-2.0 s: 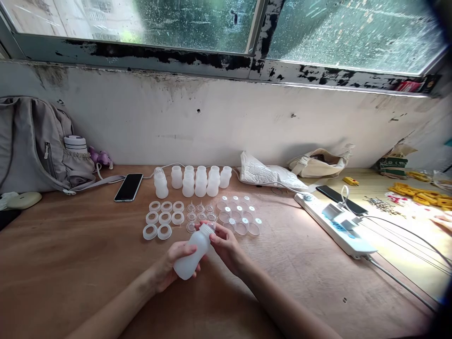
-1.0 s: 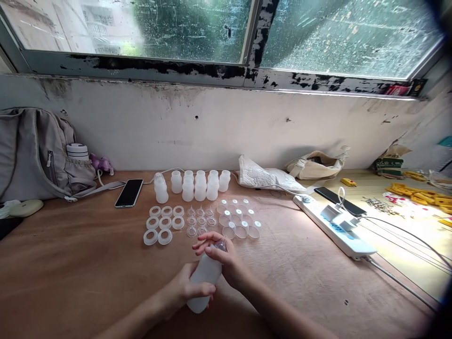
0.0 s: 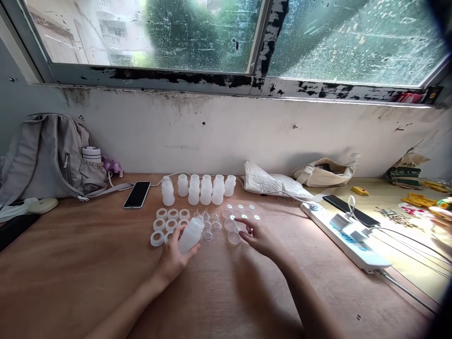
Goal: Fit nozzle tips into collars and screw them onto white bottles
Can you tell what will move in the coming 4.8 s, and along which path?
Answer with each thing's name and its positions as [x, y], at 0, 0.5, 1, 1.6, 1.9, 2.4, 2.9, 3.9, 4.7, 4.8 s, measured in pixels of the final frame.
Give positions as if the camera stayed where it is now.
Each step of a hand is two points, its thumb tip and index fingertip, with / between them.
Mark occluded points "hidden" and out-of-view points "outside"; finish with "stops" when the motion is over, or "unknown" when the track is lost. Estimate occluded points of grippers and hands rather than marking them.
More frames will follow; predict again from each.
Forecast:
white plastic bottle: [190, 236] [192, 240] [194, 245] [197, 254] [196, 266] [199, 273] [196, 246] [181, 193] stops
white collar with nozzle tip: [198, 221] [202, 229] [209, 236] [214, 253] [214, 263] [218, 269] [209, 237] [181, 182] stops
clear bottle cap: [234, 236] [231, 243] [221, 233] [223, 251] [221, 262] [224, 265] [217, 233] [179, 177] stops
left hand: [199, 244]/[191, 229] [199, 248]/[194, 232] [197, 253]/[198, 232] [197, 264]/[203, 241] [204, 276]/[204, 250] [207, 284]/[207, 257] [201, 256]/[196, 236] [165, 225]/[168, 225] [175, 237]/[173, 233] [176, 240]/[173, 233]
right hand: [242, 230]/[235, 222] [228, 241]/[229, 234] [227, 231]/[224, 223] [221, 232]/[214, 243] [217, 238]/[211, 253] [218, 247]/[216, 259] [224, 230]/[219, 230] [178, 181]/[177, 178] [180, 181]/[181, 177] [187, 188]/[188, 187]

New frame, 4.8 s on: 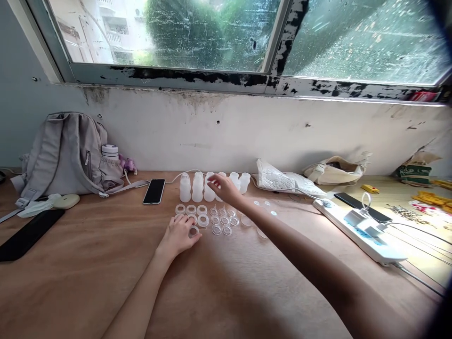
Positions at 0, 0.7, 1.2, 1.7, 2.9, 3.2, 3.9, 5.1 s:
white screw collar: [193, 232] [221, 235] [224, 240] [225, 242] [225, 245] [226, 242] [227, 247] [226, 243]
clear nozzle tip: [227, 230] [236, 233] [230, 240] [229, 241] [225, 244] [225, 242] [227, 247] [226, 243]
left hand: [200, 234]/[196, 227] [224, 241]/[222, 226] [227, 247]/[226, 232] [228, 250]/[229, 231] [226, 240]/[225, 239] [226, 238]/[223, 235] [226, 241]/[223, 246] [226, 239]/[224, 238]
right hand: [209, 184]/[209, 184] [234, 233]/[235, 231] [234, 246]/[227, 234] [234, 241]/[232, 239] [226, 240]/[222, 240] [226, 239]/[223, 237] [227, 241]/[228, 244] [228, 239]/[222, 234]

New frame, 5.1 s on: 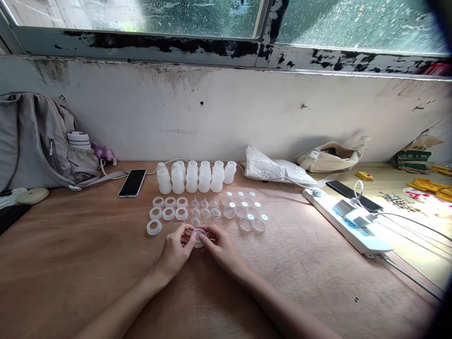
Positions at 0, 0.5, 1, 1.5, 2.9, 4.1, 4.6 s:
right hand: [199, 235]/[196, 228] [200, 235]/[195, 232] [199, 236]/[197, 229] [198, 235]/[199, 235] [200, 236]/[201, 240] [199, 237]/[197, 236] [199, 238]/[197, 238]

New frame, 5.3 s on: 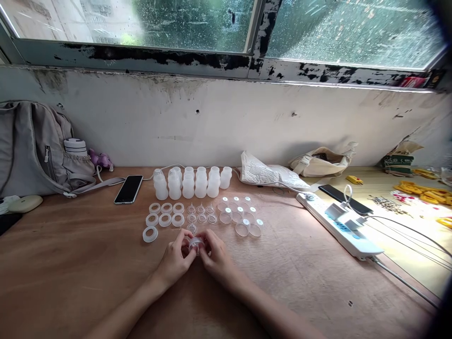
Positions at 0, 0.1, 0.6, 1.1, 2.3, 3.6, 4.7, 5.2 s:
white plastic bottle: [189, 187] [189, 187] [189, 187] [189, 187] [186, 200] [180, 249] [182, 255] [188, 265]
white screw collar: [196, 245] [195, 246] [195, 247] [195, 248] [213, 229] [197, 241] [199, 248] [200, 243]
clear nozzle tip: [196, 244] [196, 245] [196, 246] [198, 242] [216, 226] [204, 238] [206, 245] [206, 236]
left hand: [196, 247]/[194, 241] [196, 248]/[194, 240] [193, 247]/[194, 242] [191, 246]/[193, 239] [187, 201]/[184, 200] [185, 259]/[188, 234] [186, 265]/[189, 238] [195, 263]/[197, 264]
right hand: [201, 247]/[197, 243] [201, 248]/[197, 243] [201, 247]/[197, 246] [201, 235]/[199, 229] [218, 220]/[220, 228] [207, 235]/[206, 233] [206, 238]/[216, 250] [205, 247]/[198, 235]

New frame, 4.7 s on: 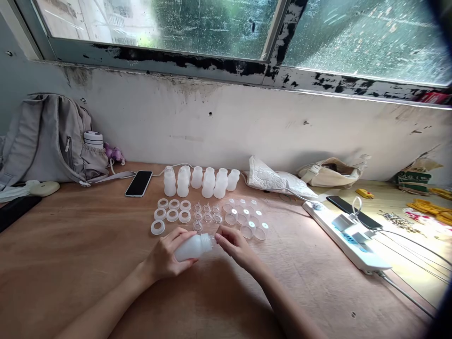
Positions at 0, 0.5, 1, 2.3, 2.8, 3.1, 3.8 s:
white plastic bottle: [189, 249] [195, 258] [202, 258] [190, 228] [193, 238] [191, 241] [198, 260]
white screw collar: [206, 243] [209, 238] [217, 244] [202, 221] [208, 233] [208, 237] [215, 259]
clear nozzle tip: [214, 241] [215, 232] [224, 237] [210, 218] [216, 230] [215, 234] [223, 258]
clear bottle cap: [231, 218] [231, 218] [231, 218] [227, 209] [216, 230] [215, 234] [223, 257]
left hand: [193, 259]/[197, 233] [203, 256]/[204, 258] [211, 275]/[209, 262] [194, 237]/[190, 219] [197, 248]/[198, 226] [197, 251]/[198, 230] [201, 274]/[205, 251]
right hand: [214, 234]/[223, 247] [214, 242]/[207, 230] [205, 243]/[206, 240] [233, 208]/[230, 203] [221, 225]/[219, 226] [219, 231]/[219, 230] [219, 235]/[213, 249]

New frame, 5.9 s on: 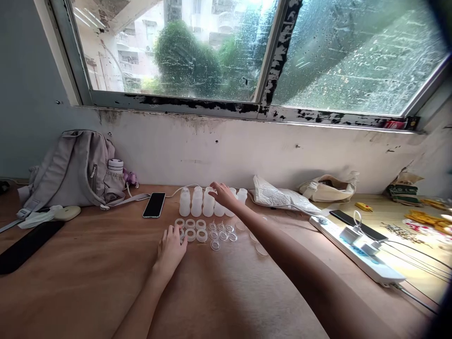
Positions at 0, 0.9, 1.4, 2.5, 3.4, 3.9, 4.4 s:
white screw collar: hidden [200, 243] [215, 249] [224, 258] [226, 256] [226, 262] [227, 260]
clear nozzle tip: [215, 245] [216, 246] [229, 248] [228, 258] [224, 257] [224, 263] [225, 261]
left hand: [184, 236]/[182, 232] [203, 244]/[203, 234] [218, 255]/[218, 243] [226, 266]/[226, 251] [227, 265]/[225, 250] [226, 258]/[227, 262] [226, 256]/[226, 259]
right hand: [209, 192]/[209, 188] [220, 243]/[218, 241] [230, 249]/[229, 244] [233, 257]/[229, 250] [232, 252]/[227, 249] [226, 258]/[225, 259] [226, 254]/[228, 258]

